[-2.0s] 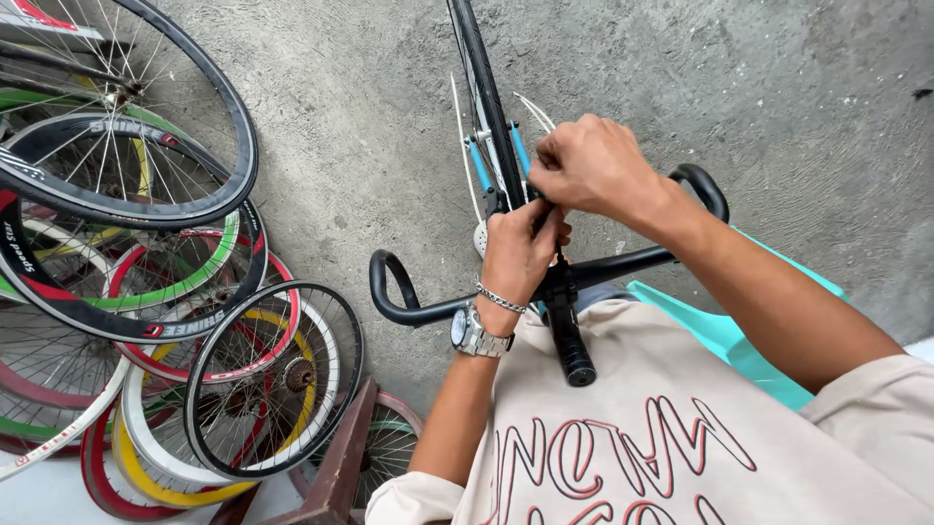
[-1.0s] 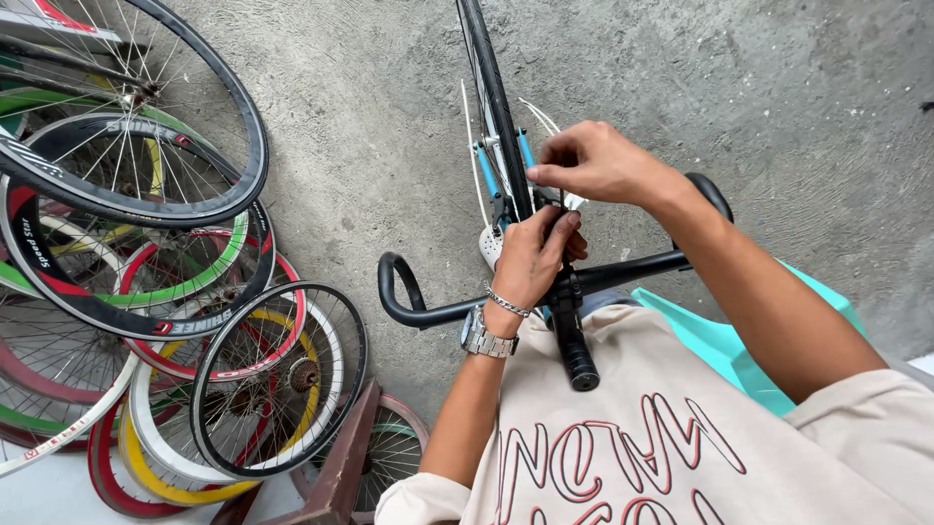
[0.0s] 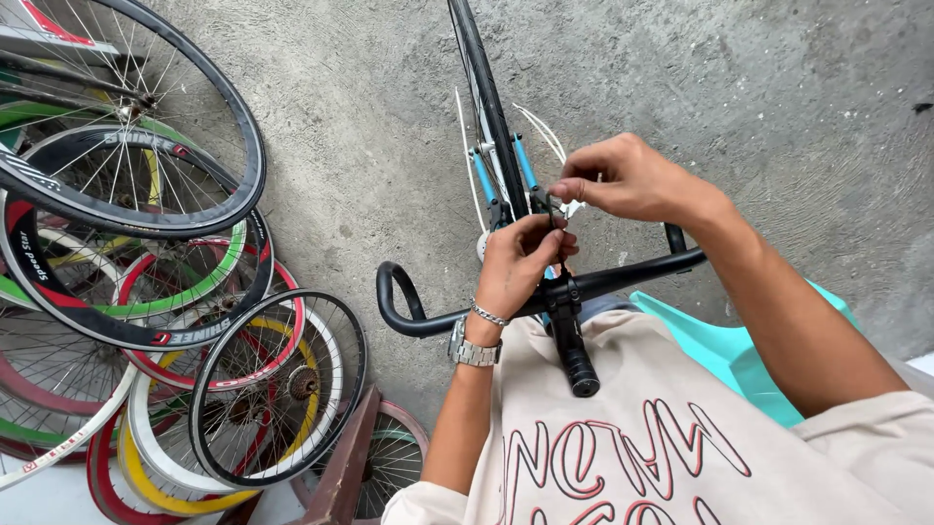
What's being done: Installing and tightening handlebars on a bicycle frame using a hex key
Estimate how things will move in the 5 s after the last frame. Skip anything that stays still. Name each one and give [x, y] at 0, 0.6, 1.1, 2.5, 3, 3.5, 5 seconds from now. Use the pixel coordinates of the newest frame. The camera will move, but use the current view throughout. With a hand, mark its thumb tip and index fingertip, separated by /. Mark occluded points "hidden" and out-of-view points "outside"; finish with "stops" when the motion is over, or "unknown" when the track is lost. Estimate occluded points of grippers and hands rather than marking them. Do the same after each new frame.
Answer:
black hex key: [552, 214] [542, 205] [522, 218] [518, 215] [518, 219] [518, 225] [522, 231]
left hand: [565, 233]/[575, 230] [549, 221]/[558, 211] [528, 231]/[536, 222] [522, 224]/[528, 227] [534, 229]/[540, 242] [522, 230]/[532, 239] [534, 235]/[545, 244]
right hand: [558, 186]/[567, 199] [545, 171]/[554, 186] [520, 182]/[526, 194] [507, 187]/[519, 200] [500, 195]/[504, 190] [499, 202]/[523, 201] [492, 214]/[498, 210]

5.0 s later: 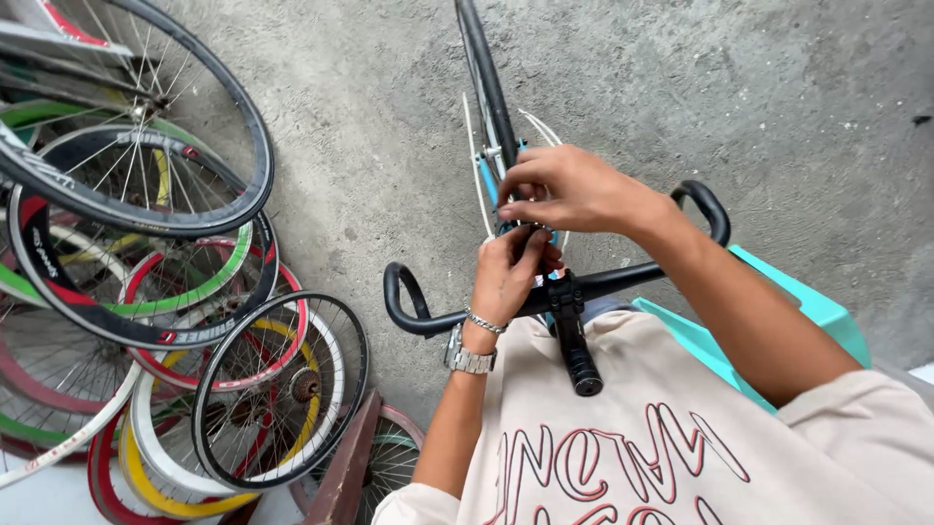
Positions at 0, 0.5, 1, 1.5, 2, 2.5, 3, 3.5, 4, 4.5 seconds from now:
black hex key: [534, 229] [537, 216] [538, 216] [537, 225] [539, 224] [526, 220] [541, 214] [562, 211] [565, 213] [564, 221]
left hand: [545, 234]/[555, 242] [540, 230]/[549, 241] [553, 228]/[555, 248] [549, 233]/[560, 248] [547, 235]/[557, 247] [544, 240]/[550, 243] [548, 238]/[559, 232] [580, 236]/[581, 234] [580, 238]/[581, 237] [576, 244]/[585, 243]
right hand: [506, 211]/[512, 208] [521, 192]/[527, 203] [510, 196]/[517, 200] [516, 204]/[531, 191] [532, 197]/[541, 211] [510, 192]/[507, 192] [537, 192]/[535, 198] [565, 189]/[555, 193] [569, 187]/[554, 190] [570, 203]/[559, 203]

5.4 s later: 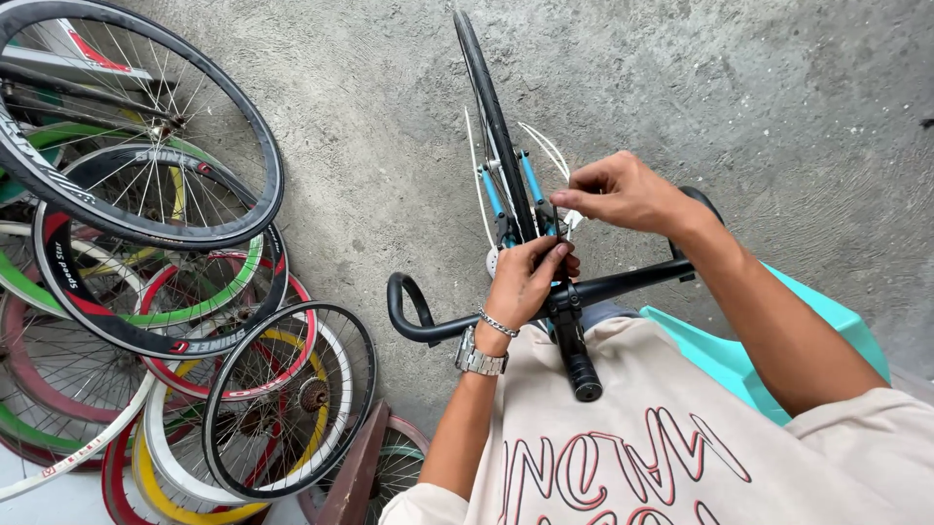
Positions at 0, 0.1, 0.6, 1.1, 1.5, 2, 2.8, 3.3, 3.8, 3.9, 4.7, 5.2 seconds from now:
black hex key: [558, 227] [559, 233] [552, 230] [565, 250] [566, 251] [568, 252] [570, 260] [567, 273] [557, 255] [542, 255] hidden hidden
left hand: [570, 248]/[579, 253] [568, 248]/[577, 251] [566, 252]/[579, 255] [577, 270]/[580, 265] [574, 270]/[577, 268] [577, 273]/[581, 275] [498, 339]/[479, 318] [544, 304]/[540, 279] [569, 267]/[569, 262] [553, 263]/[555, 257] [486, 305]/[470, 307] [486, 303]/[470, 306]
right hand: [557, 199]/[588, 216] [545, 200]/[582, 219] [533, 199]/[553, 207] [551, 220]/[551, 230] [546, 227]/[543, 235] [547, 229]/[529, 212] [543, 216]/[541, 208] [545, 232]/[535, 242] [556, 234]/[542, 231] [549, 235]/[537, 232] [610, 320]/[638, 297] [617, 301]/[648, 291]

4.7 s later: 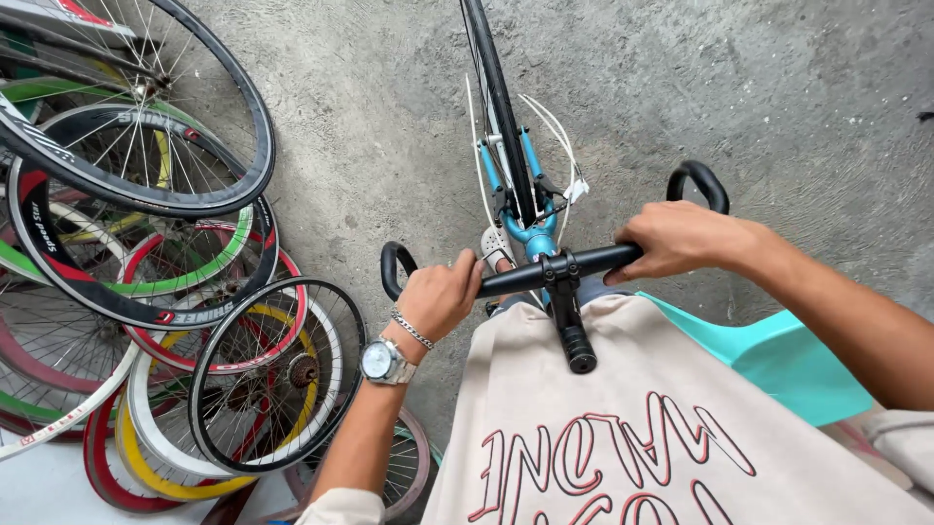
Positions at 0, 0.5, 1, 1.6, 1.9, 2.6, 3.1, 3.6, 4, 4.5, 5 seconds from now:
black hex key: hidden hidden hidden hidden [393, 242] [376, 208] [379, 211] [372, 230] [321, 274] [558, 207] [573, 215]
left hand: [485, 270]/[468, 273] [486, 268]/[469, 271] [483, 263]/[468, 270] [428, 278]/[401, 286] [410, 234]/[402, 251] [391, 209]/[399, 227] [399, 204]/[398, 220] [414, 238]/[390, 242] [334, 282]/[331, 260] [570, 223]/[577, 206] [589, 227]/[589, 215]
right hand: [611, 286]/[640, 265] [619, 269]/[650, 260] [625, 274]/[642, 260] [655, 211]/[660, 202] [643, 184]/[651, 205] [647, 146]/[649, 159] [640, 156]/[650, 157] [659, 195]/[669, 175] [766, 167]/[757, 156] [576, 197]/[557, 186] [572, 200]/[562, 198]

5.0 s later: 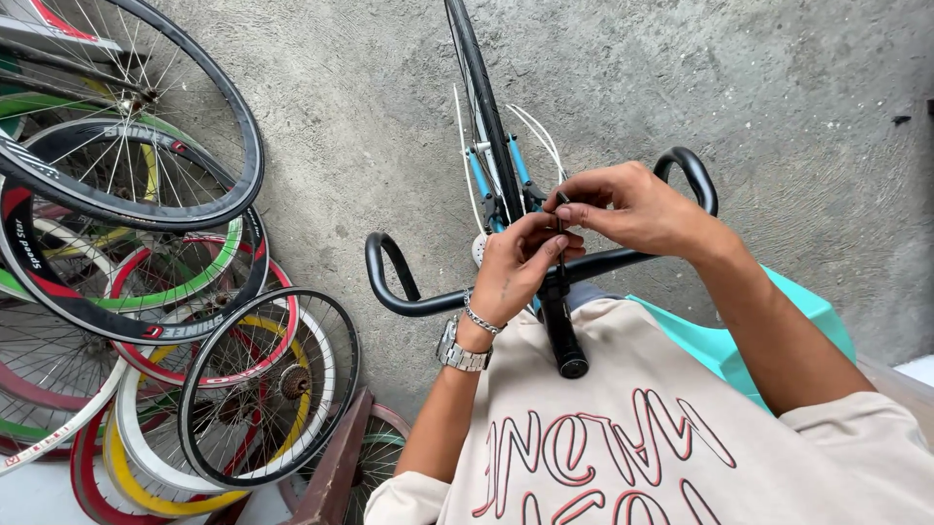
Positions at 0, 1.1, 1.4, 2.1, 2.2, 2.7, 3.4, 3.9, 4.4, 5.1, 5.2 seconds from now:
black hex key: [559, 226] [554, 239] [558, 234] [553, 221] [553, 219] [538, 221] [522, 226] [521, 242] [520, 235] stops
left hand: [575, 238]/[575, 226] [563, 239]/[563, 256] [566, 241]/[557, 266] [564, 238]/[564, 253] [562, 236]/[566, 249] [546, 234]/[551, 238] [537, 243]/[534, 248] [534, 250]/[537, 255] stops
right hand: [557, 212]/[548, 209] [543, 223]/[550, 221] [531, 201]/[551, 214] [535, 199]/[519, 209] [538, 197]/[522, 202] [527, 193]/[553, 196] [508, 204]/[516, 208] [508, 216]/[529, 210] [489, 204]/[527, 211] [504, 208]/[515, 215] [505, 209]/[525, 211]

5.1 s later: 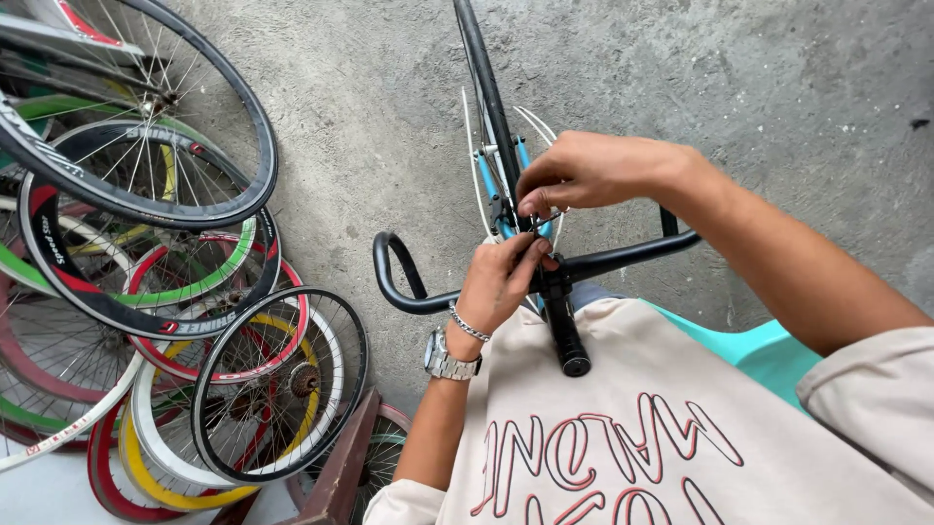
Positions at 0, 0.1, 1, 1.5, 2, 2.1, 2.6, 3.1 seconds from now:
left hand: [546, 243]/[551, 256] [543, 243]/[548, 254] [546, 248]/[535, 275] [546, 250]/[539, 275] [550, 257]/[541, 280] [548, 255]/[542, 272] [544, 233]/[543, 245] [543, 249]/[535, 247]
right hand: [514, 206]/[525, 214] [515, 207]/[534, 210] [505, 196]/[531, 208] [518, 205]/[499, 203] [523, 211]/[557, 213] [523, 210]/[554, 213] [517, 184]/[513, 189] [510, 190]/[530, 199]

